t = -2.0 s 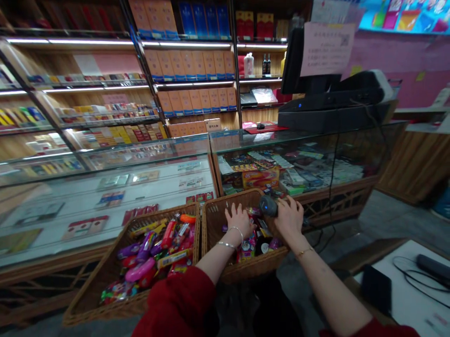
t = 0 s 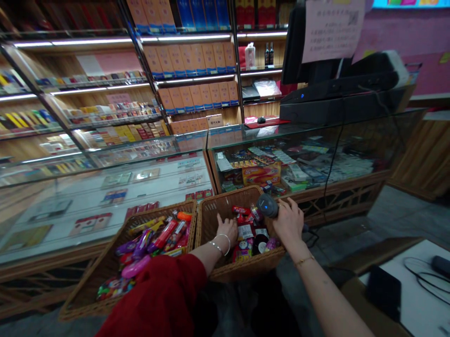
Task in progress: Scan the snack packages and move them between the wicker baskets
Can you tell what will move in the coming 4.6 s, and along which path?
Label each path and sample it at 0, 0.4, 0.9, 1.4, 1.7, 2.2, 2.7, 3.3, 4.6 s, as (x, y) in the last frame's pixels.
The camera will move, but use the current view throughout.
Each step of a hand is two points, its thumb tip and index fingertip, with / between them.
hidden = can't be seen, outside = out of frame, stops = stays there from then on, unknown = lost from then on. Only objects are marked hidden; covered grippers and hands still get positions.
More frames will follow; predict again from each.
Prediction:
dark gray barcode scanner: (268, 206) (267, 206) (244, 204) (224, 212) (226, 214) (226, 215) (226, 215) (226, 215) (224, 210)
red, white and yellow snack packet: (243, 231) (242, 220) (210, 203) (205, 207) (207, 207) (207, 208) (208, 208) (208, 208) (203, 202)
left hand: (239, 239)/(238, 220) (237, 227)/(236, 217) (204, 215)/(204, 197) (199, 218)/(200, 198) (201, 218)/(202, 199) (200, 219)/(202, 200) (200, 218)/(202, 200) (200, 218)/(201, 200) (198, 215)/(191, 200)
right hand: (278, 214)/(275, 207) (277, 214)/(274, 207) (256, 209)/(251, 201) (237, 215)/(231, 209) (239, 215)/(232, 210) (238, 217)/(232, 211) (238, 217)/(232, 212) (238, 217)/(232, 212) (237, 213)/(231, 206)

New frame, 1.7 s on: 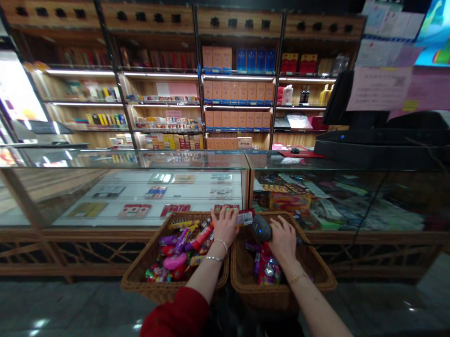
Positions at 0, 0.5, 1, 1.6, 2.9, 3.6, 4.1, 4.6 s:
dark gray barcode scanner: (262, 229) (262, 230) (262, 230) (261, 230) (262, 225) (252, 226) (252, 228) (259, 224)
red, white and yellow snack packet: (243, 218) (243, 220) (243, 219) (243, 219) (241, 213) (214, 214) (200, 227) (200, 227)
left hand: (237, 227)/(240, 209) (237, 227)/(240, 210) (236, 227)/(240, 210) (236, 227)/(240, 211) (237, 223)/(233, 208) (211, 225)/(202, 212) (208, 226)/(189, 211) (218, 224)/(201, 207)
right hand: (275, 234)/(268, 227) (274, 235)/(268, 228) (274, 235)/(268, 229) (274, 235)/(267, 229) (274, 231)/(268, 223) (266, 232)/(259, 224) (265, 233)/(258, 226) (271, 232)/(266, 224)

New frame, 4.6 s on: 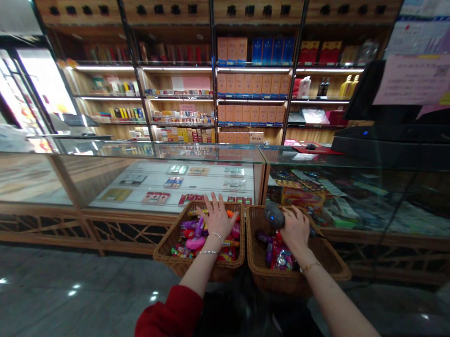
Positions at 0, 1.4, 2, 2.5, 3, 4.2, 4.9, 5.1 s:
dark gray barcode scanner: (274, 215) (299, 219) (301, 217) (302, 217) (302, 216) (279, 215) (273, 219) (273, 219)
red candy stick pack: hidden hidden (283, 223) (279, 224) (280, 223) (252, 208) stops
left hand: (235, 212)/(219, 196) (281, 220)/(281, 220) (277, 226)/(276, 221) (278, 229)/(271, 222) (275, 225)/(273, 218) (245, 209)/(248, 206) (249, 213)/(252, 207) (249, 213)/(252, 207)
right hand: (286, 223)/(281, 215) (312, 224)/(307, 219) (314, 224)/(308, 218) (314, 225)/(308, 218) (315, 224)/(309, 218) (292, 222)/(285, 213) (287, 225)/(278, 218) (287, 225)/(278, 218)

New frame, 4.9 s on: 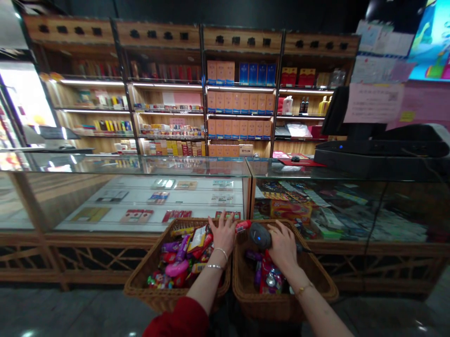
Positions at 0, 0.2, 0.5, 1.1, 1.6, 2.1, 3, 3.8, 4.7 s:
dark gray barcode scanner: (260, 236) (260, 236) (260, 237) (260, 237) (260, 237) (265, 234) (262, 233) (253, 235) (270, 233)
red candy stick pack: (242, 226) (242, 226) (242, 226) (242, 227) (243, 226) (243, 224) (236, 223) (195, 249) hidden
left hand: (236, 231)/(239, 224) (236, 231)/(239, 224) (236, 231)/(239, 224) (236, 231)/(239, 225) (236, 231)/(240, 224) (237, 232)/(240, 223) (233, 230)/(233, 224) (202, 241)/(197, 228) (227, 240)/(216, 217)
right hand: (274, 241)/(266, 234) (274, 242)/(265, 234) (274, 242)/(266, 234) (273, 242)/(265, 234) (273, 242)/(264, 235) (278, 241)/(272, 234) (275, 238)/(268, 231) (264, 240)/(259, 233) (281, 239)/(276, 230)

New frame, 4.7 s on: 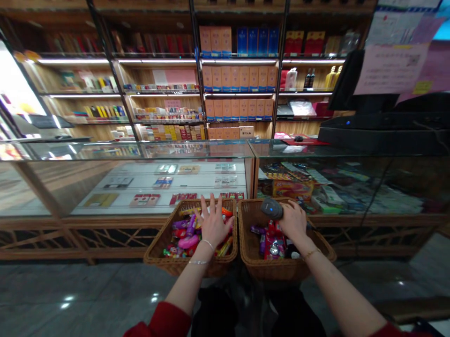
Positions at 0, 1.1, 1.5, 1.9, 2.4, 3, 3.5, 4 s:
dark gray barcode scanner: (272, 209) (287, 212) (289, 211) (288, 210) (286, 209) (270, 211) (271, 210) (268, 208)
red candy stick pack: hidden hidden hidden (271, 222) (256, 205) (251, 202) stops
left hand: (232, 216)/(220, 196) (276, 231)/(269, 216) (278, 234)/(271, 224) (269, 221)/(269, 223) (252, 210)/(252, 204) (246, 209)/(248, 200) stops
right hand: (282, 214)/(278, 206) (300, 215)/(294, 211) (301, 215)/(295, 210) (301, 214)/(295, 210) (299, 215)/(292, 210) (283, 217)/(275, 212) (284, 216)/(276, 209) (280, 212)/(272, 206)

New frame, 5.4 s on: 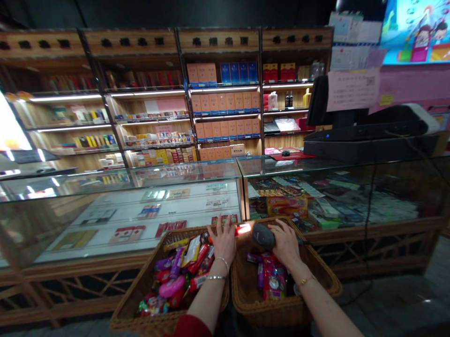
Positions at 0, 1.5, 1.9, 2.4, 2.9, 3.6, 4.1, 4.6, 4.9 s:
dark gray barcode scanner: (264, 236) (264, 237) (263, 233) (256, 234) (250, 238) (252, 240) (260, 235) (282, 233) (286, 232)
red candy stick pack: (243, 228) (241, 227) (239, 224) (228, 229) (209, 236) (208, 267) stops
left hand: (235, 236)/(237, 227) (235, 236)/(236, 226) (233, 233)/(233, 223) (223, 238)/(223, 228) (201, 247)/(202, 236) (203, 251)/(189, 232) (224, 247)/(210, 226) (255, 244)/(245, 219) (265, 245)/(257, 223)
right hand: (277, 240)/(267, 233) (277, 240)/(268, 234) (277, 237)/(267, 229) (270, 238)/(261, 230) (264, 242)/(255, 234) (266, 244)/(257, 235) (274, 240)/(265, 230) (294, 238)/(287, 229) (299, 239)/(292, 231)

